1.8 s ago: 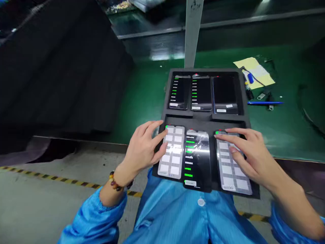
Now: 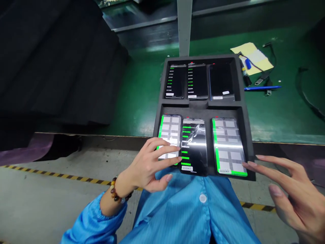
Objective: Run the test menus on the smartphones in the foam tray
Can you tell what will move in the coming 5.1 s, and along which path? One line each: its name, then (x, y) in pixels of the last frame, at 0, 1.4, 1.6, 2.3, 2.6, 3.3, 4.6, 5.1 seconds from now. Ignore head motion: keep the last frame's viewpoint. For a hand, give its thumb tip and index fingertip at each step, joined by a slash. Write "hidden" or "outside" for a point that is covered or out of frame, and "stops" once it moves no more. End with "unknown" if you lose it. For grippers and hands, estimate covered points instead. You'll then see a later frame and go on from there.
left hand: (169, 173)/(182, 161) (169, 132)/(180, 119) (169, 127)/(179, 116) (163, 126)/(170, 116) (163, 138)/(171, 127) (154, 169)/(167, 161) (162, 155)/(171, 144) (169, 151)/(176, 139)
right hand: (269, 183)/(252, 165) (253, 136)/(239, 120) (249, 131)/(235, 118) (242, 131)/(229, 119) (244, 148)/(229, 132) (257, 192)/(237, 170) (243, 165)/(225, 150) (234, 155)/(219, 140)

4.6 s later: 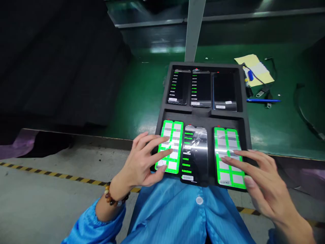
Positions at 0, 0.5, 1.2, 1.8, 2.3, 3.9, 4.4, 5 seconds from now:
left hand: (163, 163)/(172, 152) (170, 159)/(178, 147) (160, 148)/(167, 137) (162, 138)/(167, 128) (172, 140)/(179, 131) (159, 115)/(161, 106) (158, 110)/(159, 109) (158, 118)/(162, 113)
right hand: (244, 178)/(227, 161) (236, 167)/(221, 151) (248, 162)/(233, 147) (234, 148)/(222, 135) (245, 150)/(231, 137) (249, 147)/(250, 128) unknown

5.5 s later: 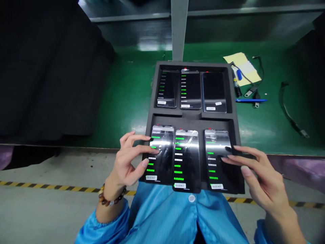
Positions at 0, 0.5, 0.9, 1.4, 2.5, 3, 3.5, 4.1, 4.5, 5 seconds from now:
left hand: (147, 158)/(156, 152) (174, 173)/(185, 158) (166, 122)/(175, 114) (162, 88)/(170, 82) (159, 89)/(167, 87) (159, 93)/(165, 94) (159, 94)/(164, 95) (158, 94)/(164, 92) (155, 88)/(163, 84) (148, 151)/(158, 147)
right hand: (242, 168)/(230, 156) (217, 172)/(203, 160) (210, 138)/(197, 128) (201, 89)/(193, 84) (201, 91)/(192, 88) (202, 92)/(193, 94) (201, 93)/(193, 93) (202, 91)/(193, 90) (202, 90)/(194, 83) (243, 162)/(230, 150)

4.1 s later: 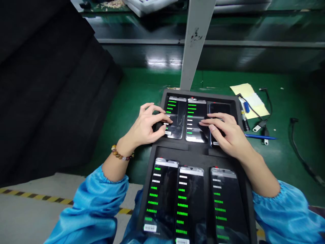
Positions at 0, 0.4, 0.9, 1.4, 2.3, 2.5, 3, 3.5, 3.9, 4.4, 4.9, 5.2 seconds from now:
left hand: (164, 125)/(170, 123) (162, 120)/(170, 115) (150, 195)/(161, 191) (175, 206)/(189, 190) (153, 193)/(165, 177) (151, 199)/(163, 186) (151, 193)/(161, 174) (139, 230)/(155, 215) (141, 217)/(156, 203) (141, 233)/(156, 219) (139, 224)/(154, 210) (140, 211)/(155, 195)
right hand: (211, 128)/(201, 124) (211, 126)/(202, 117) (256, 219)/(242, 205) (254, 217)/(240, 198) (256, 228)/(240, 210) (253, 227)/(235, 210) (220, 218)/(202, 203) (246, 222)/(228, 203) (239, 228)/(221, 211) (241, 229)/(222, 209) (259, 237)/(246, 216) outside/(250, 223)

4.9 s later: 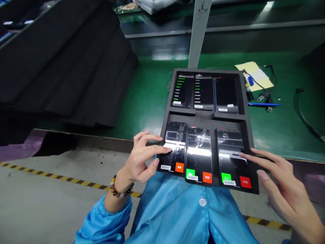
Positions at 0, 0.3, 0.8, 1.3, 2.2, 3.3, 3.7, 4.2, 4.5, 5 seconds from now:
black smartphone with white label: (199, 156) (199, 156) (199, 156) (199, 154) (203, 148) (199, 153) stops
left hand: (157, 158)/(168, 150) (158, 150)/(169, 142) (190, 125)/(188, 123) (194, 126)/(194, 126) (193, 131)/(201, 119) (167, 149)/(168, 128) (165, 155)/(166, 134) (163, 147)/(169, 136) (160, 149)/(168, 142) (157, 162)/(168, 159)
right hand: (258, 173)/(246, 157) (248, 185)/(250, 160) (221, 133)/(213, 127) (214, 131)/(204, 123) unknown

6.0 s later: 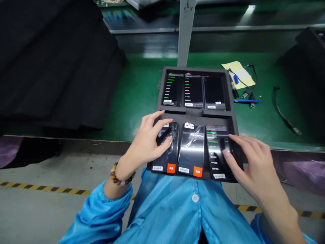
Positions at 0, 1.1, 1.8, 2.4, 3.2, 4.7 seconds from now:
left hand: (169, 138)/(172, 122) (175, 133)/(183, 118) (172, 96)/(171, 86) (168, 98)/(166, 87) (152, 116)/(155, 113) (169, 153)/(182, 146)
right hand: (226, 154)/(229, 137) (208, 141)/(228, 132) (183, 141)/(200, 126) (184, 141)/(202, 128) (245, 167)/(239, 149) (249, 180)/(235, 161)

